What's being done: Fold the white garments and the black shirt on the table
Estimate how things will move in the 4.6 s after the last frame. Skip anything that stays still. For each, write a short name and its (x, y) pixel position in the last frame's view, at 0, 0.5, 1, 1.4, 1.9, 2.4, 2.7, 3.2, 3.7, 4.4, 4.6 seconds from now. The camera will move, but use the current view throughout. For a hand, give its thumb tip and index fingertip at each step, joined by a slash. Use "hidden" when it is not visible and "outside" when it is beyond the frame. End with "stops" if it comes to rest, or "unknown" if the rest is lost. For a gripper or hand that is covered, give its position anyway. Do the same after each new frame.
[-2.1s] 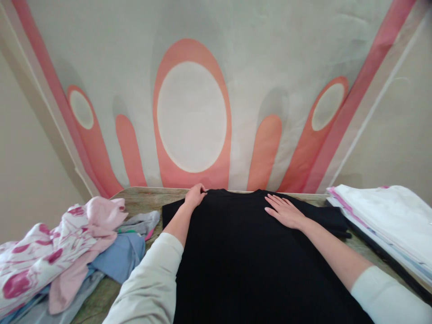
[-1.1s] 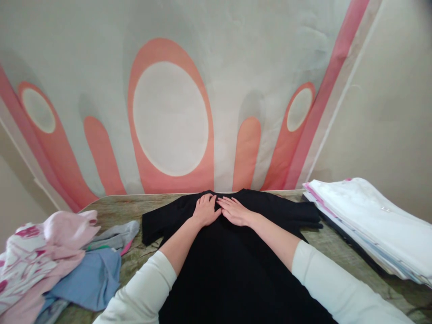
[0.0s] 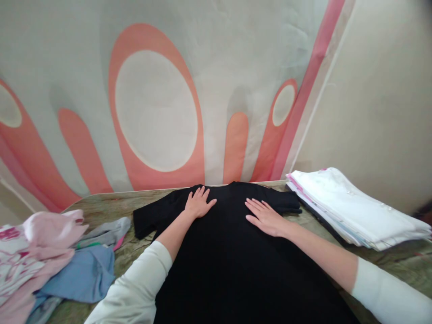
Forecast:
black T-shirt: (228, 243) (228, 243) (228, 243) (232, 247) (246, 249) (242, 248) (244, 258) (247, 279) (247, 279) (247, 260) (248, 261)
left hand: (216, 200)/(210, 190) (217, 226)/(217, 211) (235, 221)/(236, 210) (279, 197)/(278, 193) (273, 186)/(272, 187) (272, 193)/(275, 191) (276, 228)/(276, 217) (285, 242)/(279, 225) (309, 253)/(299, 231) (296, 221)/(288, 206) (293, 225)/(291, 212)
right hand: (251, 214)/(247, 200) (280, 256)/(272, 229) (309, 254)/(299, 238) (299, 231)/(296, 223) (300, 236)/(294, 230) (301, 236)/(294, 232) (307, 236)/(293, 226) outside/(348, 295) (345, 303)/(330, 271) (379, 309)/(361, 287) (384, 314)/(367, 294)

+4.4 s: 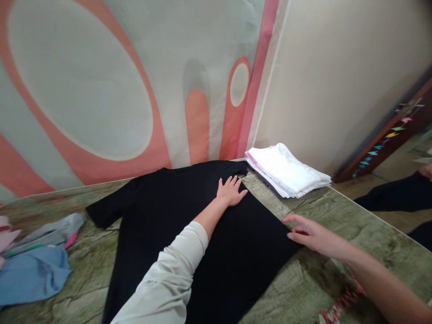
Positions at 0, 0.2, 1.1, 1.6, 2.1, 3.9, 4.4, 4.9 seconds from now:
black T-shirt: (199, 225) (201, 226) (191, 233) (191, 233) (191, 233) (195, 229) (196, 231) (193, 233)
left hand: (247, 190)/(243, 180) (244, 193)/(244, 184) (170, 248)/(177, 225) (153, 236)/(150, 217) (167, 262)/(167, 234) unknown
right hand: (288, 234)/(283, 225) (291, 236)/(285, 228) (192, 210)/(195, 194) (237, 198)/(244, 187) (234, 226)/(233, 207) (274, 272)/(266, 264) outside outside

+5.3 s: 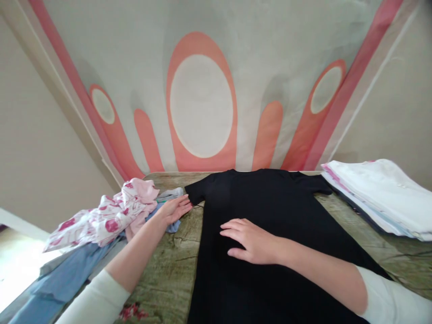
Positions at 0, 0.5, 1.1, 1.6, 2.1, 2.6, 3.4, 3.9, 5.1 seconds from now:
black T-shirt: (260, 223) (258, 219) (265, 219) (279, 218) (277, 214) (270, 210) stops
left hand: (188, 197)/(189, 196) (199, 181)/(196, 183) (208, 166)/(208, 168) (258, 168)/(252, 160) (253, 175)/(254, 172) (227, 171)/(232, 164) (233, 167)/(232, 166) (229, 170)/(228, 171) (238, 180)/(235, 174)
right hand: (230, 255)/(220, 235) (209, 262)/(208, 234) (194, 291)/(201, 287) (220, 299)/(232, 290) (248, 291)/(245, 290) (267, 176)/(274, 180) (269, 176)/(271, 179) (269, 174)/(271, 172) (263, 174)/(264, 167)

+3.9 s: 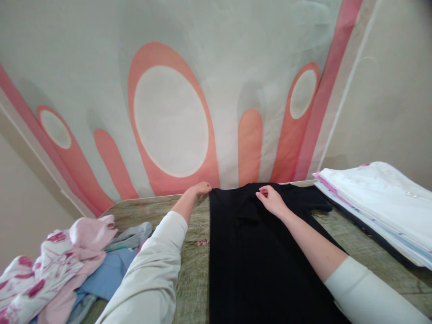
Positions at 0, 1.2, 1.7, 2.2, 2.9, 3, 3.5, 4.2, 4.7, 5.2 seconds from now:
black T-shirt: (262, 239) (263, 239) (264, 240) (264, 239) (264, 240) (264, 240) (266, 244) (273, 258) (282, 277) (286, 284)
left hand: (211, 191)/(210, 193) (221, 205)/(219, 196) (209, 193)/(207, 189) (215, 187)/(214, 187) (209, 190)/(210, 189) (209, 189)/(210, 189) (231, 215)/(230, 205) (226, 236)/(226, 219) (226, 244)/(230, 231) unknown
right hand: (258, 194)/(259, 191) (250, 194)/(250, 186) (249, 200)/(252, 189) (251, 200)/(250, 188) (257, 197)/(260, 196) (254, 199)/(259, 198) (259, 199)/(260, 193) (252, 217)/(255, 221) (245, 272)/(251, 274) outside

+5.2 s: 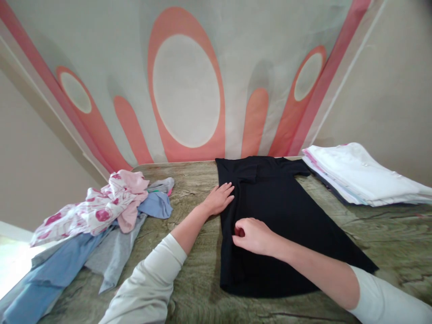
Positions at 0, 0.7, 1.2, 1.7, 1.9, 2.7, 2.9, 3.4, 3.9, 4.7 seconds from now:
black T-shirt: (268, 209) (268, 207) (266, 206) (264, 206) (262, 204) (253, 201) (256, 199) (261, 197) stops
right hand: (235, 238)/(239, 240) (267, 257)/(275, 257) (258, 180)/(263, 173) (258, 176)/(260, 170) (269, 172)/(270, 168) (269, 158)/(267, 157) (271, 155)/(269, 156) (253, 161)/(252, 158) (251, 164)/(246, 163) (243, 182)/(237, 176)

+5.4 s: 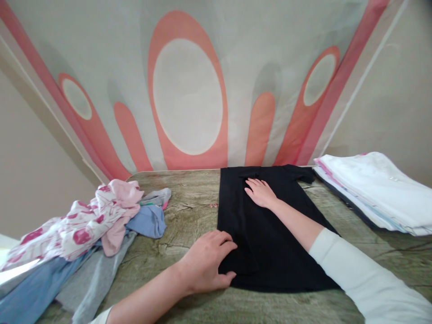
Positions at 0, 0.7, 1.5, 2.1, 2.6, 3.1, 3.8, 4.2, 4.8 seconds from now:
left hand: (232, 276)/(239, 251) (228, 270)/(237, 264) (226, 267)/(235, 264) (231, 269)/(238, 265) (227, 269)/(228, 264) (228, 270)/(233, 257) (220, 264)/(230, 255) (227, 271)/(235, 262) (236, 269)/(243, 263)
right hand: (246, 188)/(246, 181) (249, 201)/(248, 189) (266, 181)/(266, 178) (273, 175)/(273, 176) (255, 219)/(247, 213) (252, 189)/(253, 189) (251, 186)/(251, 186) (284, 226)/(281, 223) (346, 234)/(346, 228)

